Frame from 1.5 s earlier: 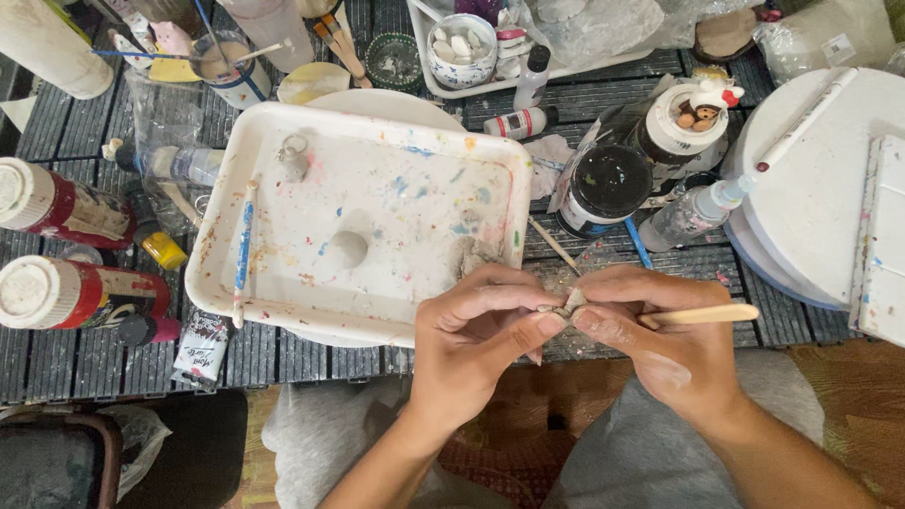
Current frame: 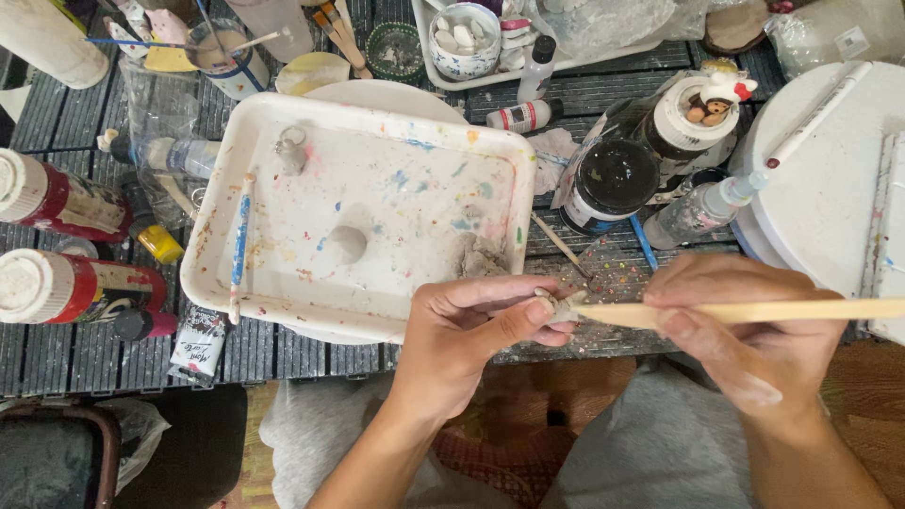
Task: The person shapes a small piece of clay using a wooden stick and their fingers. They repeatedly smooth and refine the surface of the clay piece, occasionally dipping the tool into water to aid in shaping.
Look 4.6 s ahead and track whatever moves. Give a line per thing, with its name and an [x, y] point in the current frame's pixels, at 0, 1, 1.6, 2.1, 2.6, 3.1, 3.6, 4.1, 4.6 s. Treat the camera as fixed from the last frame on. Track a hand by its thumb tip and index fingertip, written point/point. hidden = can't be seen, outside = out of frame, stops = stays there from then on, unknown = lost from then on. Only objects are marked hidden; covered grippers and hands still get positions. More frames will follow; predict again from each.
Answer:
wooden sculpting knife: [749, 311] [737, 324] [654, 329] [684, 308] [680, 301] [658, 279] [653, 297] [655, 291] [647, 287]
star-shaped clay piece: [563, 308] [555, 308] [546, 314] [582, 293] [584, 292] [577, 294] [583, 297] [586, 288] [585, 288]
left hand: [537, 307]/[554, 286] [529, 303]/[540, 274] [524, 290]/[545, 276] [540, 302]/[560, 290] [546, 308]/[568, 308] [553, 317]/[557, 299] [559, 320]/[562, 304] [568, 325]/[561, 289] [567, 323]/[563, 296]
right hand: [661, 311]/[663, 296] [657, 318]/[661, 301] [583, 335]/[599, 310] [623, 314]/[640, 292] [627, 310]/[649, 300] [615, 305]/[623, 275] [600, 320]/[622, 300] [604, 309]/[623, 289] [608, 309]/[622, 287]

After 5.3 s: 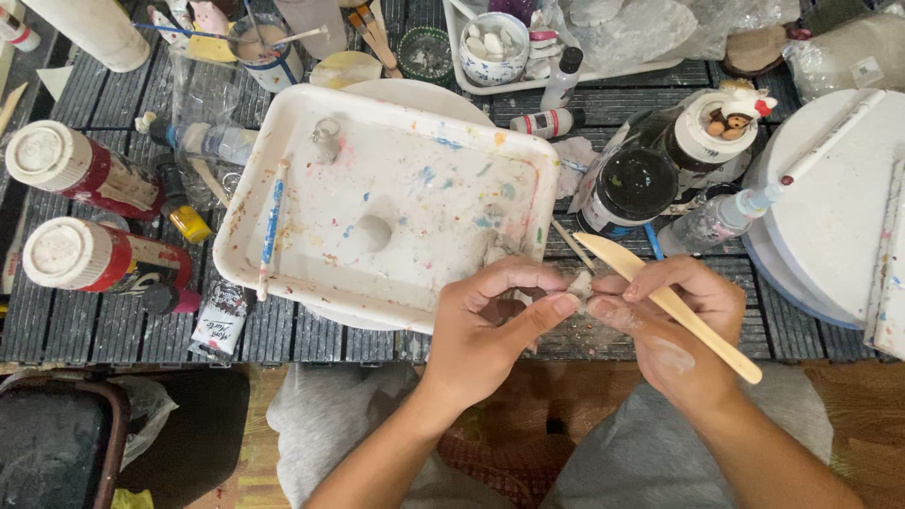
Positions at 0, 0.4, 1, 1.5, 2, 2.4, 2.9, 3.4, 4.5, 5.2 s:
wooden sculpting knife: [669, 303] [674, 306] [650, 319] [647, 319] [640, 318] [636, 319] [634, 310] [635, 295] [635, 282] [538, 180]
star-shaped clay piece: [580, 290] [581, 295] [556, 305] [552, 303] [548, 296] [547, 296] [550, 289] [556, 291] [501, 259] hidden
left hand: [562, 307]/[562, 288] [560, 301]/[564, 293] [547, 312]/[549, 296] [544, 310]/[547, 296] [540, 304]/[543, 291] [541, 303]/[543, 291] [543, 296]/[547, 281] [541, 288]/[552, 271] [485, 249]/[474, 231] [459, 227]/[463, 208]
right hand: [609, 308]/[630, 290] [610, 319]/[635, 293] [595, 328]/[607, 310] [584, 324]/[598, 308] [578, 317]/[589, 304] [579, 315]/[586, 301] [579, 307]/[591, 289] [578, 300]/[600, 272] [580, 281]/[594, 258] [527, 196]/[515, 178]

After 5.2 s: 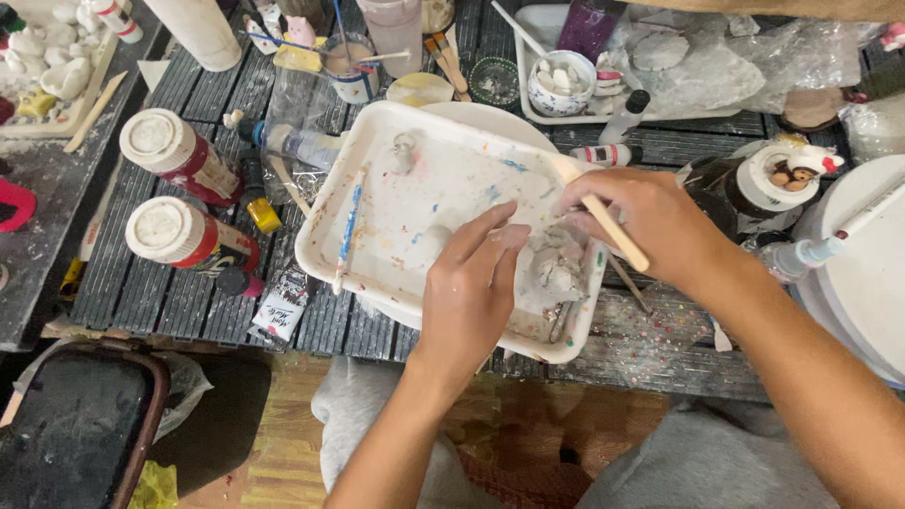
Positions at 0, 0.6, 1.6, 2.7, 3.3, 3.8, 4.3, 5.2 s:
wooden sculpting knife: [597, 209] [556, 228] stops
left hand: [516, 245]/[522, 227] [554, 275]/[569, 253] [583, 303]/[613, 280] [589, 333]/[614, 318] [595, 338]/[623, 312] [597, 346]/[624, 319] [597, 338]/[618, 312] [596, 337]/[614, 310]
right hand: [578, 223]/[568, 205] [616, 223]/[606, 193] [624, 302]/[618, 278] [594, 340]/[583, 312] [608, 333]/[596, 308] [603, 344]/[582, 327] [600, 352]/[591, 315] [605, 346]/[594, 313]

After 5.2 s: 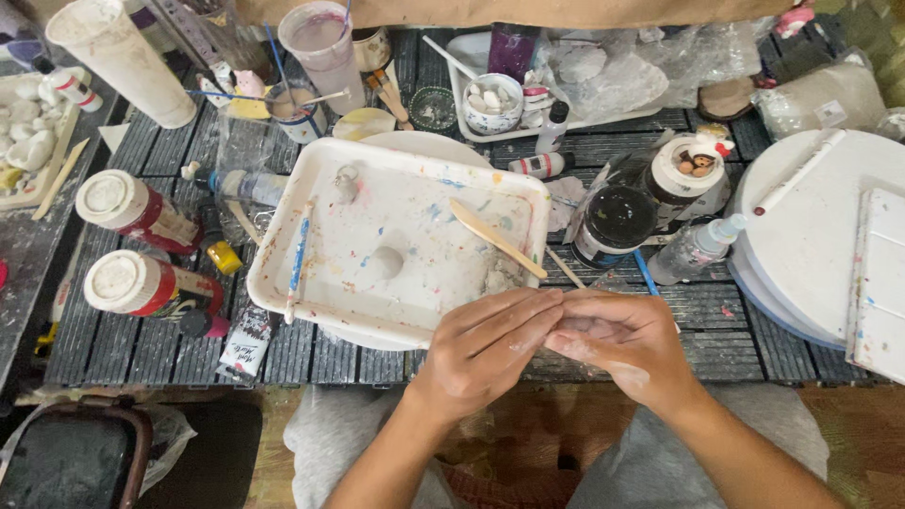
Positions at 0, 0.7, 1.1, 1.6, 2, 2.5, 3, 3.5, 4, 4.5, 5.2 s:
tiny pinch of clay: hidden hidden [546, 348] [491, 294] [449, 254] hidden hidden hidden [522, 307] [549, 289] hidden
smooth grey clay ball: [385, 262] [385, 262] [385, 262] [385, 262] [385, 262] [385, 262] [397, 261] [497, 303] [504, 302] [424, 250] [405, 260]
left hand: [544, 335]/[551, 306] [548, 341]/[559, 313] [547, 352]/[551, 328] [393, 266]/[395, 249] [372, 257]/[372, 245] [398, 258]/[390, 247] [423, 274]/[389, 244] [513, 335]/[508, 280] [504, 333]/[512, 279] [434, 266]/[422, 230] [414, 268]/[392, 222]
right hand: [565, 344]/[553, 313] [572, 334]/[556, 321] [569, 345]/[558, 334] [524, 282]/[515, 276] [460, 262]/[450, 239] [469, 260]/[459, 244] [514, 276]/[500, 254] [526, 334]/[513, 308] [532, 325]/[521, 289] [559, 300]/[565, 291] [551, 285]/[541, 271]

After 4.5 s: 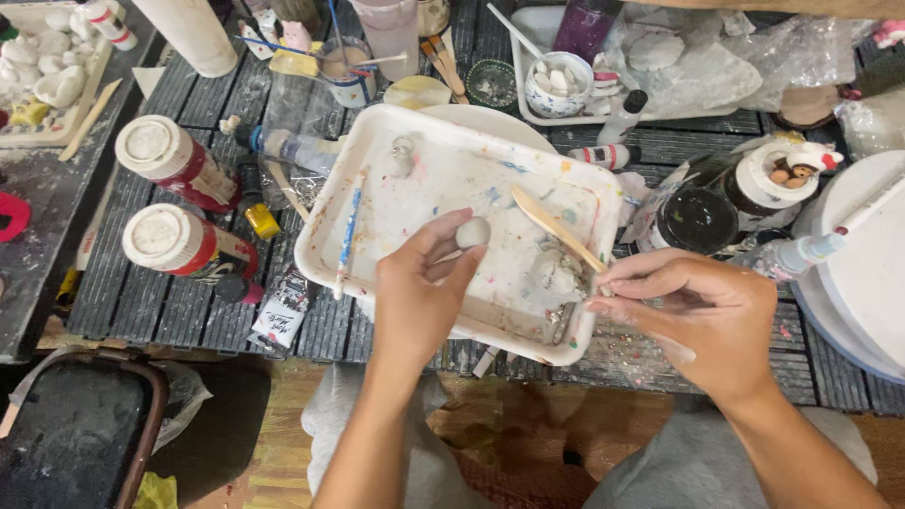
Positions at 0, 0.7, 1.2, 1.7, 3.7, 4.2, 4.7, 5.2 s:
tiny pinch of clay: [604, 290] hidden hidden hidden hidden hidden [456, 233] [450, 249]
smooth grey clay ball: [472, 235] [452, 242] stops
long blue paintbrush: hidden hidden hidden hidden hidden hidden [579, 16] [543, 136]
left hand: [479, 252]/[470, 213] [460, 253]/[445, 202] [497, 271]/[476, 216] [496, 269]/[497, 228] [473, 233]/[471, 219] [448, 222]/[454, 197] [447, 242]/[453, 217] [436, 259]/[449, 238]
right hand: [613, 302]/[622, 293] [606, 286]/[596, 270] [587, 284]/[575, 262] [539, 337]/[531, 321] unknown

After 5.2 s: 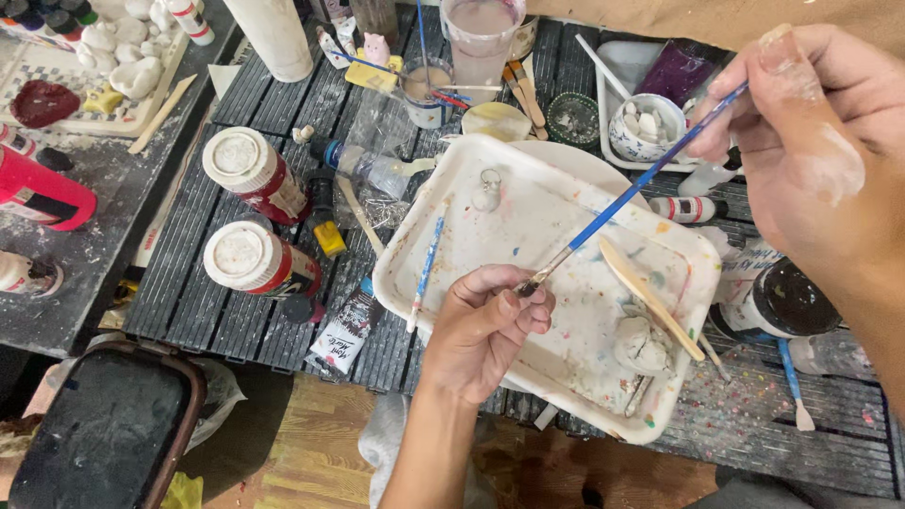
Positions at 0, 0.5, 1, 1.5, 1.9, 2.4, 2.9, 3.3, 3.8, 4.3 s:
left hand: [506, 300]/[519, 278] [513, 278]/[533, 262] [524, 280]/[546, 280] [615, 335]/[638, 321] [650, 393]/[647, 383] [657, 396]/[665, 381] [631, 420]/[641, 409] [643, 433]/[645, 416] [651, 427]/[657, 410] [641, 369]/[668, 364]

